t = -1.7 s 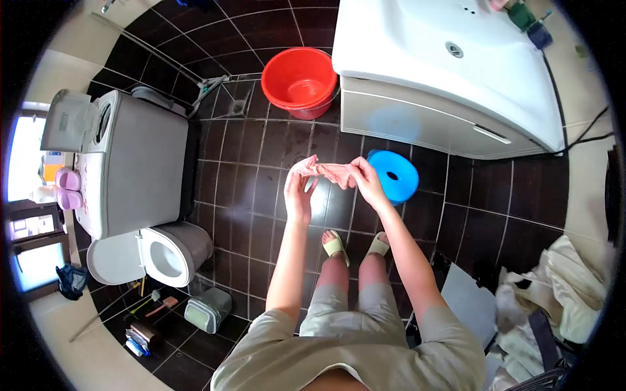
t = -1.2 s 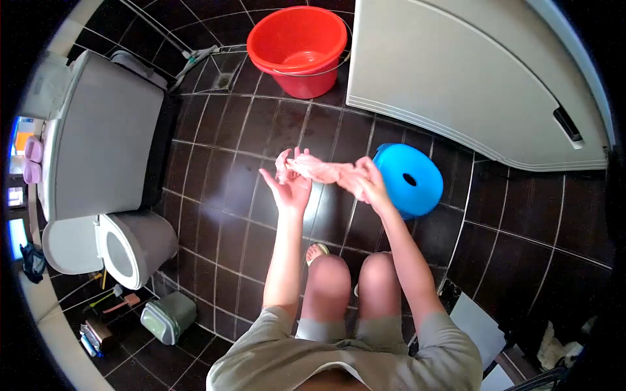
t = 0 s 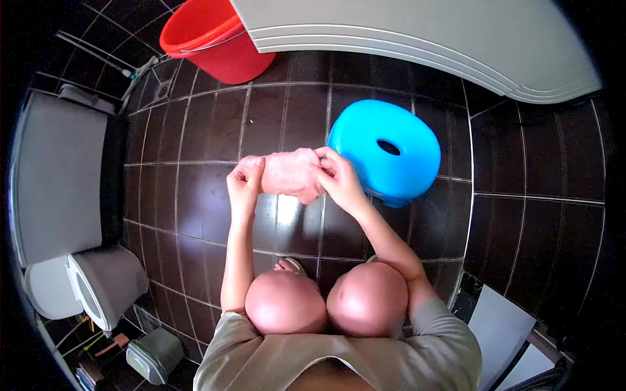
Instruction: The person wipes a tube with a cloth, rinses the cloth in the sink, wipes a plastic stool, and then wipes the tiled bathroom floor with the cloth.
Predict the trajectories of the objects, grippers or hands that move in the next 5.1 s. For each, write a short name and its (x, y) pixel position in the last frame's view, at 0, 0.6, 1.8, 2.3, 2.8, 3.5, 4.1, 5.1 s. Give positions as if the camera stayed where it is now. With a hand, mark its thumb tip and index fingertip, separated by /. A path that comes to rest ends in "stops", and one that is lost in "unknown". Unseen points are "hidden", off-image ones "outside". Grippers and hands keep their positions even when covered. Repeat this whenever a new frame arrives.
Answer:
pink cloth: (289, 173) (364, 191) (348, 128) (388, 126) (369, 174) (391, 123) (338, 155) (341, 138)
left hand: (261, 160)/(263, 160) (322, 188)/(323, 167) (314, 141)/(319, 139) (311, 136)/(314, 136) (307, 138)/(311, 138) (313, 139)/(316, 142) (323, 150)/(320, 136) (316, 155)/(317, 153)
right hand: (308, 172)/(308, 159) (397, 188)/(405, 197) (322, 130)/(326, 119) (370, 117)/(375, 99) (352, 193)/(352, 167) (375, 110)/(383, 109) (319, 171)/(310, 155) (314, 147)/(314, 126)

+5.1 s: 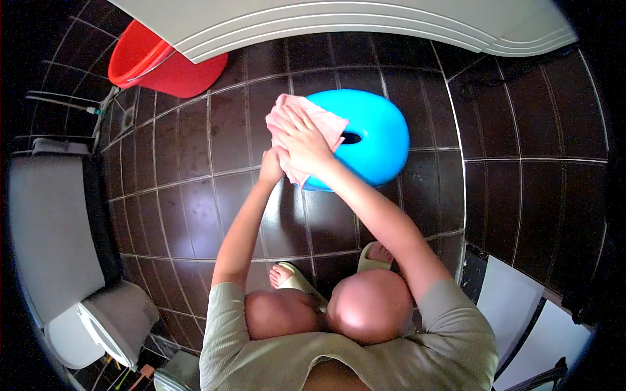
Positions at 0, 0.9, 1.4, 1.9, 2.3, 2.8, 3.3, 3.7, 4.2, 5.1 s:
pink cloth: (304, 132) (373, 168) (303, 162) (306, 157) (294, 179) (297, 149) (284, 157) (278, 159) (248, 192) (200, 285)
blue plastic stool: (350, 140) (350, 140) (350, 140) (350, 140) (350, 140) (350, 140) (350, 140) (343, 141) (307, 149) (197, 235)
left hand: (285, 153)/(287, 150) (277, 144)/(281, 148) (261, 154)/(257, 148) (302, 160)/(278, 140) (278, 155)/(281, 144) (275, 142)/(275, 127) (273, 143)/(280, 142) (274, 147)/(278, 142) (247, 180)/(240, 169) (185, 270)/(190, 261)
right hand: (276, 148)/(272, 126) (361, 183)/(364, 160) (277, 182)/(267, 157) (322, 156)/(327, 135) (317, 163)/(331, 137) (315, 163)/(331, 136) (381, 152)/(393, 131) (404, 152)/(399, 149) (378, 143)/(370, 137) (233, 194)/(237, 177)

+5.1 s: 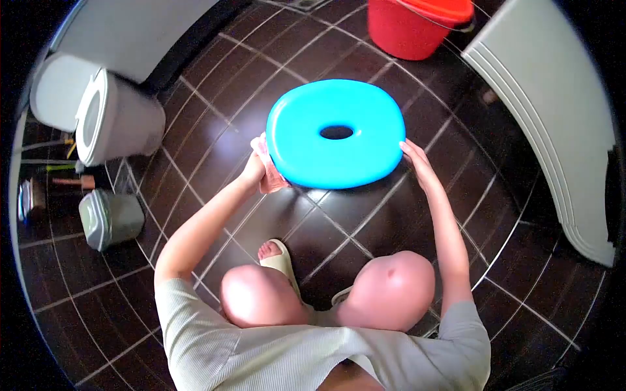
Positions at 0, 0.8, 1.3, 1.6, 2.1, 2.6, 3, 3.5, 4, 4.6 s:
pink cloth: (267, 168) (176, 251) (186, 300) (185, 313) (196, 315) (165, 317) (166, 261) (195, 210) (212, 187) (181, 201)
blue plastic stool: (335, 134) (183, 203) (165, 261) (165, 284) (173, 290) stops
left hand: (274, 143)/(280, 142) (163, 245)/(172, 237) (174, 303)/(175, 291) (174, 318)/(175, 307) (185, 323)/(185, 311) (161, 310)/(162, 317) (171, 269)/(165, 270) (170, 211)/(175, 193) (176, 190)/(190, 181) (170, 216)/(174, 211)
right hand: (400, 143)/(397, 135) (194, 172)/(205, 161) (146, 229)/(153, 221) (143, 258)/(148, 253) (146, 267)/(151, 262) (154, 263)/(146, 254) (155, 245)/(154, 244) (218, 177)/(217, 181) (234, 161)/(238, 157) (190, 173)/(193, 169)

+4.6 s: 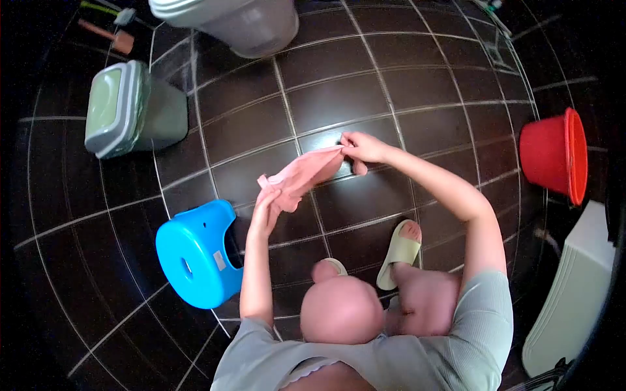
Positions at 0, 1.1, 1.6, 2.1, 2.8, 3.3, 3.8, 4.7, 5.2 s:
pink cloth: (303, 175) (265, 181) (255, 168) (227, 139) (261, 132) (302, 124) (292, 116) (276, 193) (347, 194)
left hand: (277, 188)/(271, 172) (279, 192)/(261, 181) (271, 173)/(249, 168) (244, 148)/(226, 143) (279, 141)/(256, 132) (316, 133)/(299, 119) (307, 129)/(288, 114) (298, 202)/(274, 192) (346, 207)/(347, 185)
right hand: (342, 150)/(349, 148) (266, 182)/(249, 171) (255, 168)/(241, 156) (221, 135)/(211, 124) (261, 134)/(248, 123) (307, 125)/(296, 106) (294, 118)/(284, 100) (278, 198)/(265, 188) (349, 195)/(354, 172)

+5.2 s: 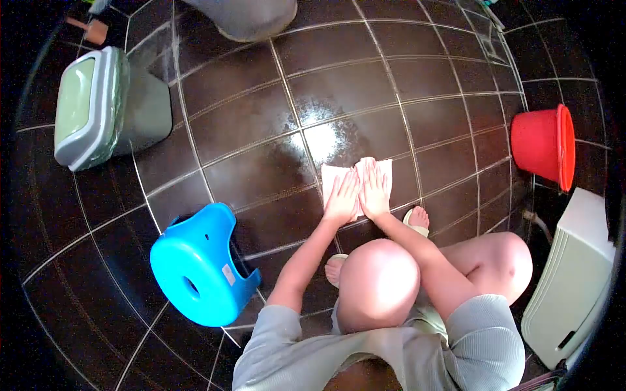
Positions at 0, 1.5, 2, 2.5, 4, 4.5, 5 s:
pink cloth: (357, 188) (357, 81) (363, 62) (376, 44) (405, 40) (435, 43) (427, 47)
left hand: (356, 201)/(356, 178) (368, 94)/(348, 80) (375, 81)/(357, 63) (380, 53)/(364, 37) (411, 56)/(399, 38) (441, 57)/(432, 41) (432, 64)/(424, 46)
right hand: (360, 188)/(365, 165) (360, 78)/(350, 64) (366, 61)/(356, 47) (380, 45)/(375, 31) (408, 40)/(402, 28) (437, 38)/(436, 30) (426, 45)/(422, 34)

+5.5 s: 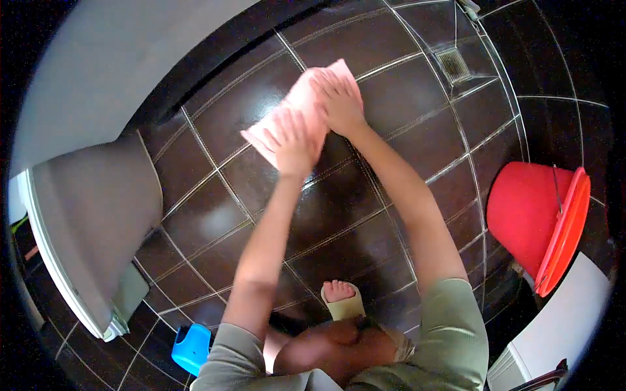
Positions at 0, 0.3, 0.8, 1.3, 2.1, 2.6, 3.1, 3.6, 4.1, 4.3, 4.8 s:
pink cloth: (304, 115) (361, 188) (339, 93) (366, 156) (370, 157) (351, 73) (361, 54) (393, 178) (437, 147) (414, 193) (465, 151)
left hand: (313, 137)/(296, 112) (365, 210)/(358, 189) (345, 116)/(335, 90) (358, 170)/(362, 140) (362, 184)/(368, 155) (349, 84)/(349, 56) (357, 65)/(362, 40) (383, 197)/(393, 174) (430, 165)/(445, 141) (403, 208)/(416, 183) (461, 161)/(474, 144)
right hand: (318, 103)/(313, 81) (363, 182)/(364, 157) (348, 86)/(352, 63) (379, 162)/(390, 137) (378, 161)/(388, 138) (355, 63)/(357, 45) (369, 47)/(380, 34) (399, 182)/(410, 161) (444, 147)/(459, 139) (421, 196)/(436, 180) (473, 152)/(487, 145)

